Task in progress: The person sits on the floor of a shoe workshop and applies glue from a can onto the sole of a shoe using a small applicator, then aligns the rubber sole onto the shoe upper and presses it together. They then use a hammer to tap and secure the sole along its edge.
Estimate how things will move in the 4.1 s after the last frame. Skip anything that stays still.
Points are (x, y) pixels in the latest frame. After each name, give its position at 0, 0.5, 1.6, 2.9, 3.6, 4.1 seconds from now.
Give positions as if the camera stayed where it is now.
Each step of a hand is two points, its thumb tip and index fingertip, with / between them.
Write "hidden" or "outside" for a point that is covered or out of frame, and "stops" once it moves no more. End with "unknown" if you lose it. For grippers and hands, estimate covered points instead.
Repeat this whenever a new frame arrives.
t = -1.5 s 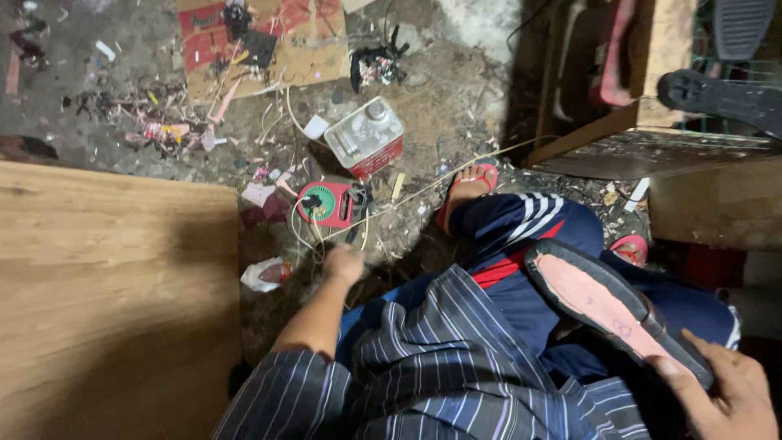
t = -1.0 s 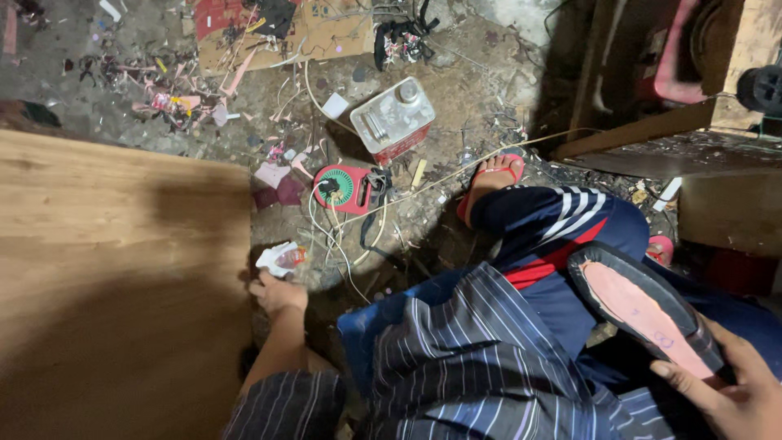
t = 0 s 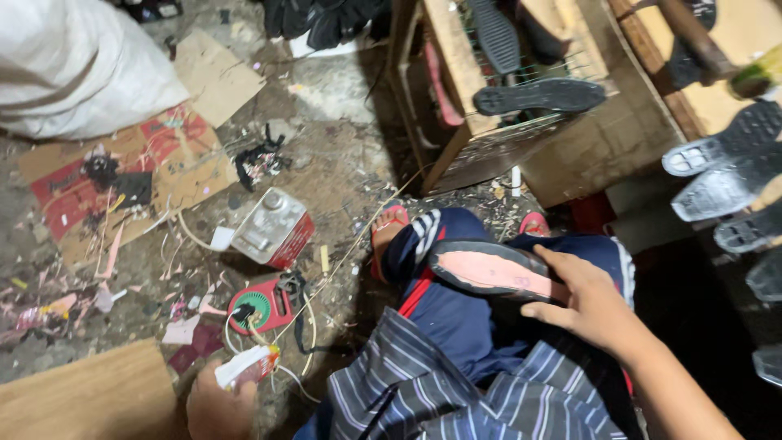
small plastic bottle with yellow cap: (254, 365) (368, 332) (476, 312) (500, 259) (494, 272) (341, 248)
small white cloth: (237, 368) (357, 316) (665, 308) (556, 327) (556, 290) (603, 292)
left hand: (252, 375)/(221, 362) (373, 350)/(352, 275) (511, 349)/(499, 277) (528, 284)/(580, 241) (523, 302)/(543, 240) (350, 244)/(326, 229)
right hand: (528, 314)/(540, 249) (542, 309)/(539, 259) (733, 322)/(738, 336) (574, 300)/(563, 289) (584, 302)/(580, 287) (619, 254)/(610, 249)

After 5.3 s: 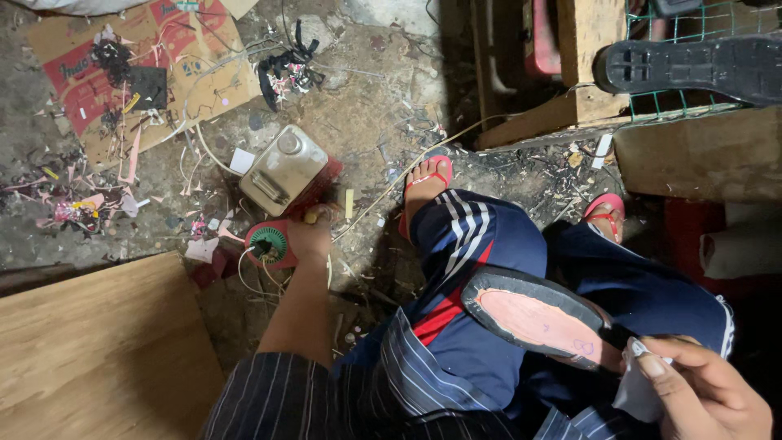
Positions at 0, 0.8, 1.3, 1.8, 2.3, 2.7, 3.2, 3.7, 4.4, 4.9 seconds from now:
black shoe with brown strap on a wooden last: (547, 321) (540, 358) (542, 360) (579, 340) (573, 336) stops
small plastic bottle with yellow cap: (321, 216) (315, 234) stops
small white cloth: (639, 385) outside outside outside outside hidden hidden hidden outside (713, 439)
left hand: (327, 209)/(321, 210) (530, 410)/(550, 368) (520, 423)/(577, 350) (548, 386)/(627, 362) (549, 378)/(620, 357) (547, 376)/(618, 353) stops
right hand: (650, 359)/(647, 344) (739, 429)/(734, 416) outside/(689, 425) outside outside outside (725, 439)/(727, 435) (703, 435)/(713, 434) (712, 437)/outside (704, 433)/(715, 436)

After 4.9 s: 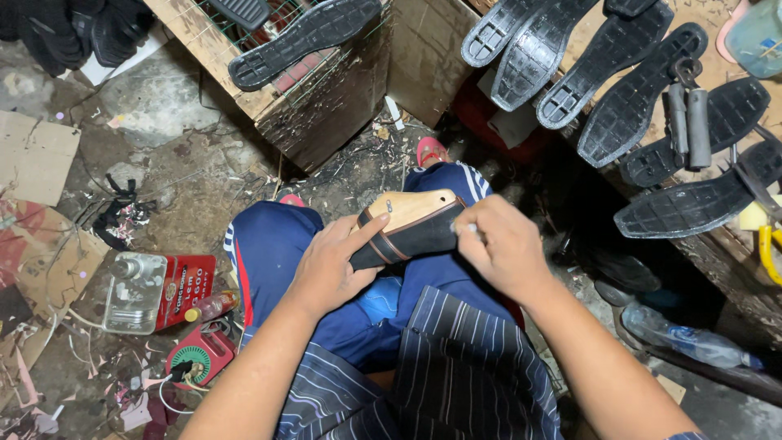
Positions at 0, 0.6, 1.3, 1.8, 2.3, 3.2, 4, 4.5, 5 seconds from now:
black shoe with brown strap on a wooden last: (397, 232) (409, 235) (337, 280) (345, 286) (351, 294) (349, 296) (348, 276) stops
small white cloth: (464, 227) (486, 223) (357, 217) (360, 269) (356, 275) (353, 283) (361, 274) (356, 277) (354, 270)
left hand: (377, 270)/(386, 216) (394, 279)/(374, 215) (352, 306)/(356, 207) (352, 282)/(340, 227) (357, 295)/(342, 236) (358, 305)/(328, 240) (381, 301)/(327, 235) (379, 303)/(329, 238) (374, 307)/(326, 239)
right hand: (458, 228)/(462, 224) (503, 195)/(499, 189) (370, 217)/(366, 198) (374, 270)/(371, 258) (363, 278)/(359, 268) (360, 285)/(358, 276) (362, 294)/(361, 283) (366, 289)/(362, 281) (372, 268)/(374, 261)

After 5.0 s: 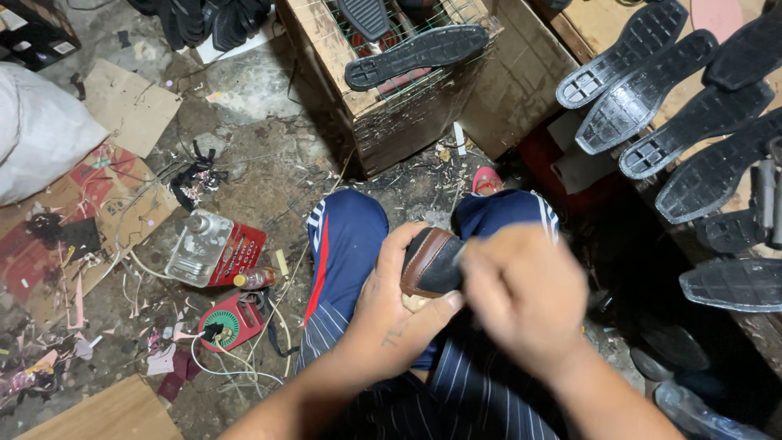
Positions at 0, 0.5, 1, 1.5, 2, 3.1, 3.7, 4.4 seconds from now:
black shoe with brown strap on a wooden last: (431, 266) (430, 274) (432, 276) (439, 278) (448, 264) (432, 269) (448, 274) (441, 277)
small white cloth: (455, 257) (451, 252) (446, 263) (512, 300) (463, 271) (508, 229) (486, 255) (488, 275)
left hand: (456, 298)/(421, 228) (442, 290)/(426, 220) (446, 292)/(430, 223) (441, 288)/(431, 221) (463, 295)/(449, 220) (452, 289)/(412, 225) (423, 238)/(415, 195) (412, 267)/(423, 211)
right hand: (473, 258)/(477, 252) (461, 266)/(461, 255) (452, 267)/(456, 258) (505, 274)/(504, 270) (484, 273)/(487, 263) (499, 224)/(502, 221) (495, 225)/(491, 222) (492, 251)/(480, 238)

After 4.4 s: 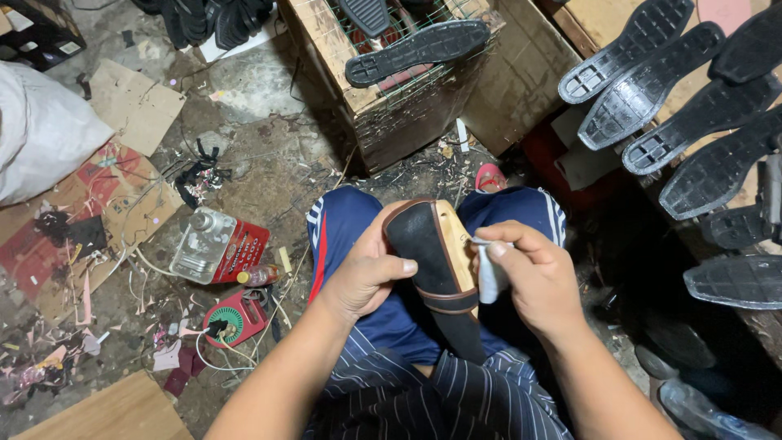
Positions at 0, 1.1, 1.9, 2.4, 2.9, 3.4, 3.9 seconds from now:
black shoe with brown strap on a wooden last: (442, 274) (427, 249) (443, 243) (477, 256) (430, 262) (429, 268) (434, 271)
small white cloth: (490, 271) (512, 256) (489, 238) (488, 275) (584, 243) (509, 268) (566, 263)
left hand: (414, 263)/(425, 207) (382, 208)/(386, 194) (425, 233)/(402, 198) (490, 306)/(469, 221) (389, 297)/(390, 237) (393, 311)/(398, 250) (401, 306)/(412, 256)
right hand: (494, 247)/(482, 234) (516, 257)/(511, 247) (494, 253)/(496, 245) (504, 287)/(508, 278) (623, 216)/(620, 210) (522, 269)/(522, 263) (497, 277)/(503, 269)

